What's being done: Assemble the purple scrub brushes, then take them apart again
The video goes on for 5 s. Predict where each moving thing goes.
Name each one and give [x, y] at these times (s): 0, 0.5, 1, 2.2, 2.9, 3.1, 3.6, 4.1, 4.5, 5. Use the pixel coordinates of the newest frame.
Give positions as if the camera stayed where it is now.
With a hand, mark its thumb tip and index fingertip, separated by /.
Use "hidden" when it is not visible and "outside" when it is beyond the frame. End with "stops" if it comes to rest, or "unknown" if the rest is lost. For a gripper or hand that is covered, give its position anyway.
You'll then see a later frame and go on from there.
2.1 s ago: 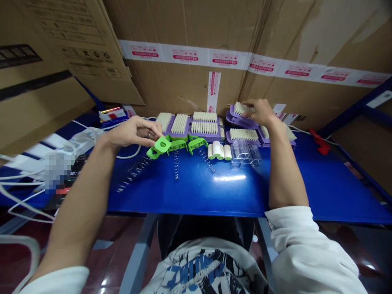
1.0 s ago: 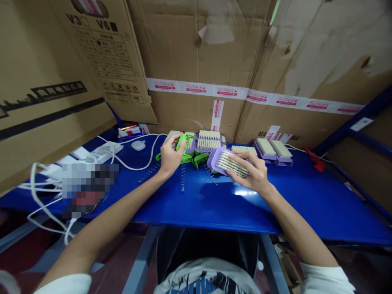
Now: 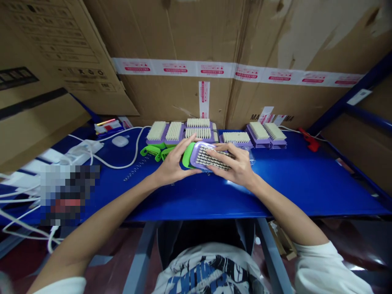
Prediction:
purple scrub brush: [210, 158] [207, 162] [206, 163] [209, 169] [199, 173] [198, 173] [199, 172] [205, 178] [204, 176] [202, 176]
green clip with spring: [187, 154] [184, 159] [184, 161] [204, 190] hidden hidden hidden hidden hidden hidden
white lint roller: [209, 152] [209, 152] [209, 152] [209, 152] [209, 152] [210, 151] [227, 139] [204, 158] stops
left hand: [203, 177]/[200, 136] [199, 181]/[199, 147] [202, 178]/[202, 142] [199, 185]/[197, 141] [193, 170]/[201, 158] [194, 168]/[200, 158] [194, 167]/[202, 157] [201, 170]/[198, 153] [201, 173]/[200, 152] [198, 168]/[198, 149]
right hand: [209, 165]/[206, 153] [206, 172]/[202, 159] [207, 171]/[203, 158] [209, 188]/[211, 147] [211, 165]/[203, 151] [213, 160]/[204, 151] [227, 147]/[228, 138] [205, 164]/[205, 152] [203, 163]/[204, 151] [201, 165]/[202, 154]

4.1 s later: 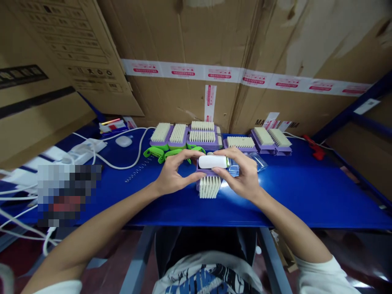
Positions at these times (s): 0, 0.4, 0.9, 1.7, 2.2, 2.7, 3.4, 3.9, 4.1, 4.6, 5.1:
purple scrub brush: [210, 181] [208, 179] [209, 178] [207, 179] [203, 183] [202, 179] [208, 177] [207, 176] [205, 176] [213, 185] [210, 186]
white lint roller: [213, 162] [211, 160] [209, 160] [202, 164] [202, 161] [197, 159] [203, 159] [204, 159] [204, 159] [211, 164] [209, 163]
clear plastic cover: hidden hidden hidden [252, 176] [252, 176] [252, 176] [251, 173] [251, 172] [243, 145] [213, 162] [208, 164]
left hand: [206, 173]/[204, 155] [207, 177]/[207, 155] [203, 171]/[204, 151] [206, 165]/[215, 157] [202, 160]/[215, 153] [204, 163]/[210, 154] [199, 165]/[207, 152] [197, 172]/[199, 143] [199, 170]/[201, 148] [208, 175]/[209, 157] [209, 176]/[208, 147]
right hand: [212, 167]/[213, 155] [210, 166]/[211, 154] [207, 168]/[208, 157] [199, 173]/[211, 164] [196, 172]/[207, 162] [197, 168]/[209, 163] [220, 160]/[220, 149] [240, 175]/[244, 167] [249, 150]/[240, 141] [213, 172]/[212, 159] [211, 171]/[199, 159]

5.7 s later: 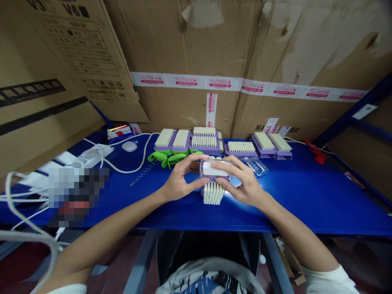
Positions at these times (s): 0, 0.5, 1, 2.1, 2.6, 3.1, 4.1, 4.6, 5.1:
purple scrub brush: [213, 188] [256, 133] [239, 131] [238, 138] stops
purple scrub brush: [241, 149] [241, 149] [241, 149] [240, 149] [259, 131] [228, 144] [220, 155] [221, 155] [218, 162]
green clip with spring: hidden [238, 138] hidden [227, 143] stops
green clip with spring: [176, 159] [176, 159] [176, 159] [176, 159] [176, 158] [170, 138] [182, 149] [188, 151] [188, 161]
left hand: [208, 181]/[209, 159] [163, 139]/[163, 133] [168, 141]/[162, 136] [171, 144]/[163, 136] [179, 154]/[178, 151] [166, 132]/[167, 128] [184, 144]/[183, 141] [199, 167]/[196, 139] [206, 178]/[199, 148]
right hand: [216, 180]/[208, 165] [271, 132]/[281, 131] [247, 125]/[254, 123] [241, 150]/[242, 137] [266, 129]/[269, 123] [245, 146]/[250, 139] [225, 160]/[229, 154] [227, 158]/[232, 153] [222, 164]/[225, 161]

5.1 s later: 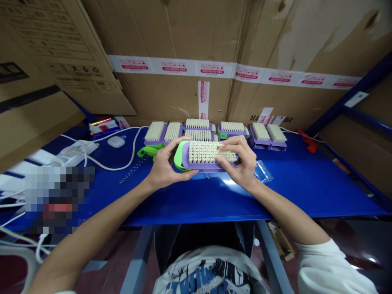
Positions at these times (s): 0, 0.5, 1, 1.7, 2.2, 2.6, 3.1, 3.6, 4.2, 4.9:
purple scrub brush: [209, 155] [199, 172] [196, 170] [204, 166] [209, 169] [206, 170] [212, 179] [214, 177] [209, 177] [197, 174]
green clip with spring: [179, 155] [192, 170] [204, 185] [208, 185] [210, 187] hidden hidden hidden hidden hidden
white lint roller: hidden hidden hidden [223, 144] [209, 151] [204, 154] [209, 157] [207, 156] [203, 157] [202, 155]
clear plastic cover: [243, 169] [243, 169] [243, 169] [243, 169] [243, 169] [243, 169] [243, 169] [243, 169] [243, 169] [246, 142]
left hand: [200, 171]/[191, 140] [204, 177]/[208, 146] [207, 180]/[203, 153] [207, 182]/[206, 160] [210, 184]/[198, 152] [213, 186]/[195, 145] [203, 168]/[201, 153] [203, 169]/[200, 153] [201, 165]/[199, 149] [207, 162]/[215, 149]
right hand: [216, 157]/[219, 153] [196, 182]/[201, 169] [220, 165]/[212, 148] [219, 153]/[216, 140] [216, 154]/[204, 144] [205, 163]/[198, 153] [207, 158]/[206, 154] [204, 158]/[205, 152] [201, 171]/[199, 152] [221, 151]/[219, 141]

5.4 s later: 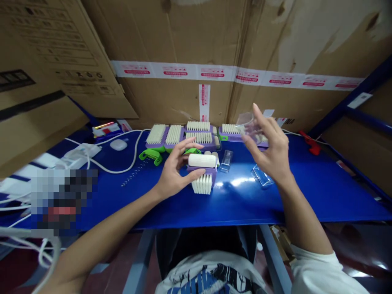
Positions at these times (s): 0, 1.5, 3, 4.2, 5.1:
purple scrub brush: [203, 177] [240, 143] stops
purple scrub brush: [260, 139] hidden [225, 139] [213, 158] [207, 160]
green clip with spring: [192, 151] [192, 151] [166, 128] [177, 153] [186, 171]
left hand: [204, 172]/[196, 140] [169, 145]/[157, 131] [167, 132]/[159, 138] [189, 173]/[190, 141] [203, 180]/[195, 141]

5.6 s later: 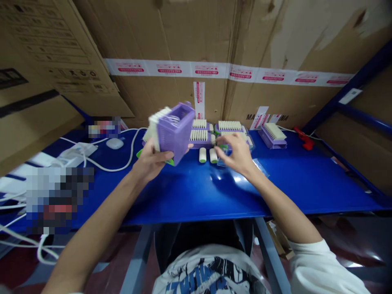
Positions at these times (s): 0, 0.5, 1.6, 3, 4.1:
purple scrub brush: [173, 132] [198, 162] [197, 173] [199, 167] [200, 168]
white lint roller: [213, 155] [217, 135] [196, 151] stops
clear plastic cover: [260, 168] [260, 168] [260, 168] [255, 164] [185, 131]
left hand: [177, 158]/[177, 137] [209, 180]/[191, 140] [200, 164]/[193, 150] [196, 161]/[198, 142] [195, 170]/[201, 161]
right hand: [214, 146]/[214, 143] [218, 139]/[217, 131] [196, 154]/[200, 150] [250, 163]/[249, 152] [194, 138]/[181, 130]

